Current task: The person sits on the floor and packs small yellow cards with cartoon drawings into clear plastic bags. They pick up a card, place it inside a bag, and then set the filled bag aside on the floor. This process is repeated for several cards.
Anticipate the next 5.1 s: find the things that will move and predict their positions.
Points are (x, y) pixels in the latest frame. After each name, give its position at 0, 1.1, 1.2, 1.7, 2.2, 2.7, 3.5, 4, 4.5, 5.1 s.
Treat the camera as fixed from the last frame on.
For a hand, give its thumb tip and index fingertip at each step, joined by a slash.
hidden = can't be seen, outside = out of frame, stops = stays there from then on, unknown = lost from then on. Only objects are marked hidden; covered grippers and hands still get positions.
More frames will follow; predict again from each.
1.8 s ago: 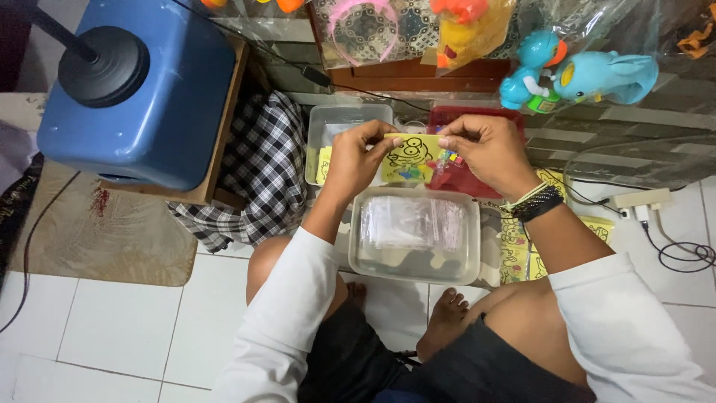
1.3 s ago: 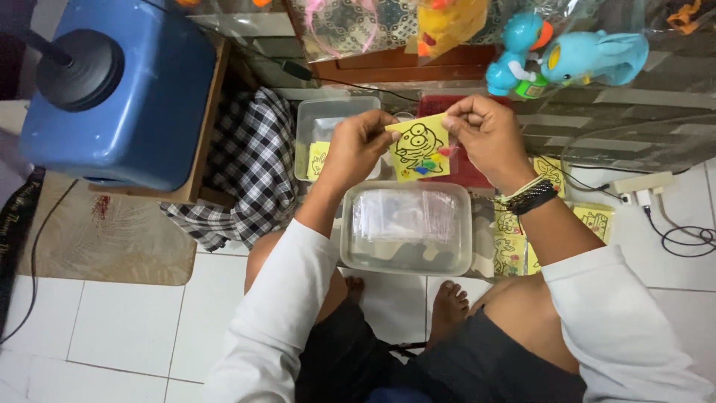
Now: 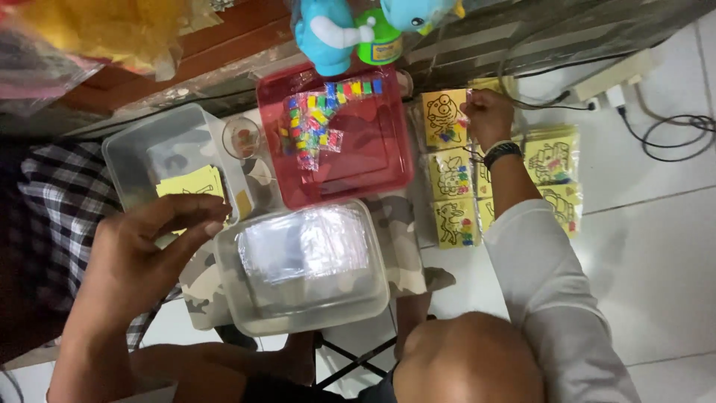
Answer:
bagged yellow cartoon card with color packets: (483, 101) (483, 115) stops
clear plastic bag: hidden hidden hidden hidden hidden (288, 239) (271, 231) (272, 235) (255, 224) (244, 220)
left hand: (213, 233)/(214, 212) (262, 230)/(267, 215) (295, 232)/(292, 215) (302, 219)/(305, 217) (292, 227)/(298, 212) (268, 253)/(266, 227) (264, 228)/(267, 214) (274, 229)/(273, 218) (250, 225)/(248, 217) (241, 224)/(245, 210)
right hand: (466, 107)/(467, 101) (343, 192)/(344, 172) (333, 230)/(336, 213) (356, 211)/(361, 193) (346, 205)/(352, 191) (317, 209)/(315, 200) (278, 194)/(268, 168) (263, 228)/(260, 208) (261, 228)/(253, 200) (243, 222)/(238, 189)

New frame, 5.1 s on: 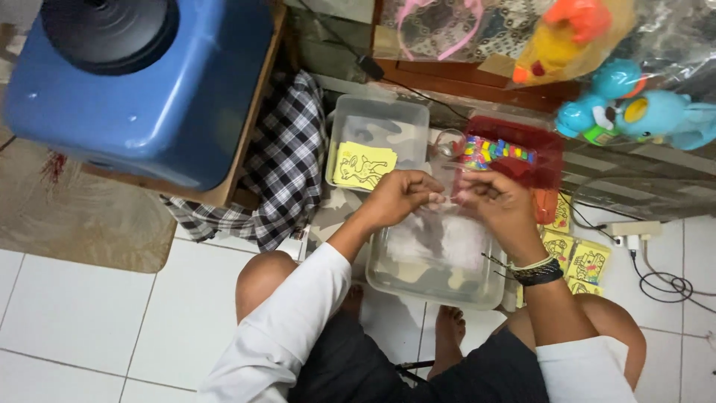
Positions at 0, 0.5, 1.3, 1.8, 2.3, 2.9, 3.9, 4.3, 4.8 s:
clear plastic bag: (445, 196) (449, 192) (373, 110) (371, 116) (374, 112) (380, 96) (484, 184) (491, 194) (481, 193)
yellow card with deer drawing: (364, 167) (364, 167) (364, 167) (368, 169) (363, 166) (444, 164) (601, 148) (559, 157) (550, 150)
left hand: (434, 198)/(442, 190) (441, 207)/(445, 198) (352, 117)/(351, 102) (354, 114)/(351, 99) (356, 115)/(354, 100) (364, 114)/(358, 100) (470, 202)/(472, 186) (475, 206)/(482, 188) (464, 198)/(476, 179)
right hand: (456, 196)/(463, 173) (464, 197)/(466, 193) (370, 170)/(378, 152) (373, 167)/(379, 139) (368, 176)/(380, 150) (471, 176)/(479, 162) (562, 169)/(578, 144) (529, 179)/(545, 153) (529, 177)/(589, 116)

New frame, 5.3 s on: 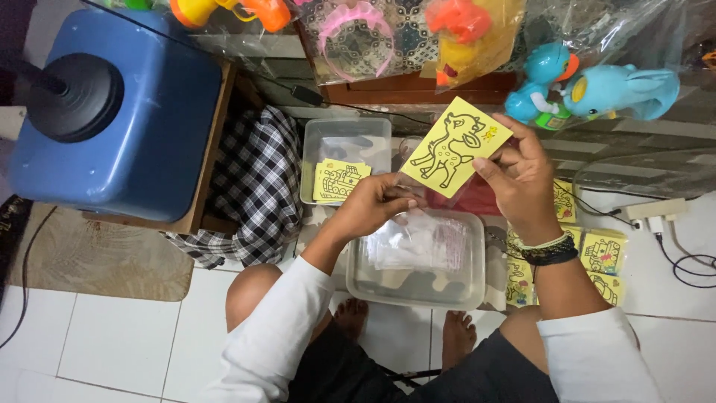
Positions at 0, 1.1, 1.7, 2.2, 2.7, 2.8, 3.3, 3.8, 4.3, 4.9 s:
clear plastic bag: (425, 196) (409, 206) (394, 160) (364, 134) (353, 126) (355, 125) (386, 146) (409, 162) (422, 177) (423, 191)
yellow card with deer drawing: (455, 147) (404, 214) (389, 170) (361, 150) (351, 144) (352, 144) (379, 158) (402, 174) (416, 184) (419, 198)
small wooden stick: hidden hidden hidden hidden hidden hidden (453, 156) (486, 151) (454, 158) (422, 148)
left hand: (413, 203)/(422, 186) (415, 197)/(417, 188) (380, 179)/(381, 162) (354, 158)/(353, 154) (345, 154)/(344, 148) (345, 155)/(344, 149) (369, 169)/(370, 163) (387, 181)/(392, 174) (397, 194)/(398, 190) (420, 196)/(409, 202)
right hand: (474, 160)/(496, 111) (428, 204)/(431, 193) (440, 166)/(441, 149) (394, 184)/(387, 177) (389, 184)/(392, 175) (400, 186)/(403, 181) (444, 169)/(448, 155) (484, 154)/(498, 132) (458, 161)/(458, 155) (434, 172)/(434, 164)

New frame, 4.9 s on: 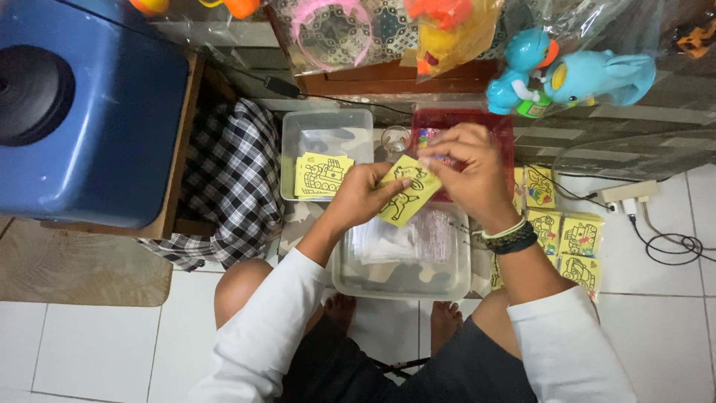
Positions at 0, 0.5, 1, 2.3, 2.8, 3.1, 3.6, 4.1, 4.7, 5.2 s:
clear plastic bag: (412, 184) (390, 150) (377, 142) (391, 161) (380, 149) (375, 148) (367, 145) (370, 145) (390, 167) (395, 176)
yellow card with deer drawing: (407, 190) (384, 167) (371, 161) (386, 173) (375, 165) (370, 163) (364, 161) (364, 161) (384, 176) (389, 181)
small wooden stick: (409, 139) (384, 132) (370, 125) hidden (374, 133) (368, 130) (361, 129) (364, 126) hidden hidden
strip of colorful packets: hidden hidden hidden (433, 165) (393, 234) (393, 236) (392, 240) (401, 219) (434, 168) (427, 175)
left hand: (408, 189)/(397, 195) (381, 161)/(375, 171) (369, 154)/(365, 165) (385, 168)/(378, 178) (373, 159)/(366, 171) (366, 157)/(361, 168) (358, 156)/(355, 165) (361, 156)/(356, 168) (380, 174)/(373, 181) (385, 182)/(369, 191)
right hand: (422, 163)/(422, 155) (447, 166)/(449, 160) (444, 174)/(445, 167) (442, 164)/(440, 161) (408, 220)/(402, 218) (394, 233)/(386, 224) (398, 229)/(385, 226) (410, 225)/(395, 215) (447, 177)/(444, 165) (423, 179)/(425, 177)

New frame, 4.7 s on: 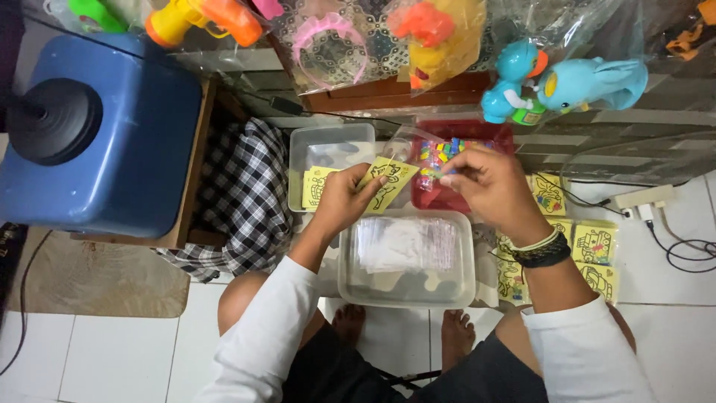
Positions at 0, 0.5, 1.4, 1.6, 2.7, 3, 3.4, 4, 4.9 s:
clear plastic bag: (392, 175) (397, 182) (396, 188) (400, 187) (392, 192) (393, 187) (400, 181) (398, 182) (390, 183)
yellow card with deer drawing: (386, 184) (392, 188) (393, 192) (397, 192) (393, 198) (392, 194) (399, 193) (397, 187) (390, 183)
strip of colorful packets: (433, 174) (427, 180) (418, 178) (418, 188) (389, 212) (387, 206) (391, 208) (393, 205) (385, 195)
left hand: (382, 181)/(376, 188) (388, 189)/(372, 197) (395, 194)/(384, 201) (399, 193)/(387, 203) (387, 172)/(393, 171) (387, 170)/(391, 165) (375, 160)/(369, 132) (388, 174)/(394, 156) (379, 171)/(381, 166)
right hand: (446, 182)/(443, 170) (423, 184)/(424, 182) (429, 179)/(425, 171) (425, 175)/(422, 156) (417, 179)/(419, 154) (426, 178)/(425, 170) (429, 157)/(432, 176) (434, 159)/(453, 123) (422, 175)/(425, 171)

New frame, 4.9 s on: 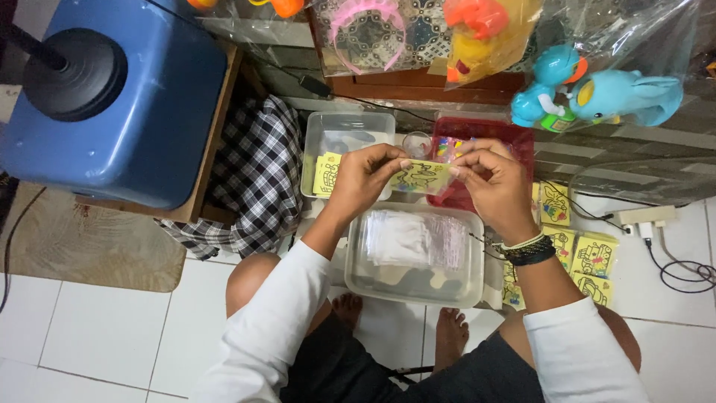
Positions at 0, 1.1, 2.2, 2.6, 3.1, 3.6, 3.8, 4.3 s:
clear plastic bag: (421, 177) (504, 173) (579, 258) (585, 260) stops
yellow card with deer drawing: (421, 177) (504, 173) (579, 258) (585, 260) stops
strip of colorful packets: (414, 189) (514, 204) (576, 274) stops
clear plastic bag: hidden hidden hidden hidden hidden hidden (421, 243) (423, 222)
left hand: (407, 164)/(409, 158) (431, 175)/(433, 161) (372, 224)/(380, 202) (381, 230)/(387, 212) (396, 248)/(402, 238) (396, 241)/(394, 238) (402, 234)/(401, 233) (410, 237)/(395, 207)
right hand: (449, 172)/(454, 168) (530, 171)/(535, 156) (593, 262)/(594, 256) (599, 266)/(608, 258) (662, 198)/(668, 186) (461, 227)/(466, 219) (458, 228)/(474, 225) (448, 219)/(454, 189)

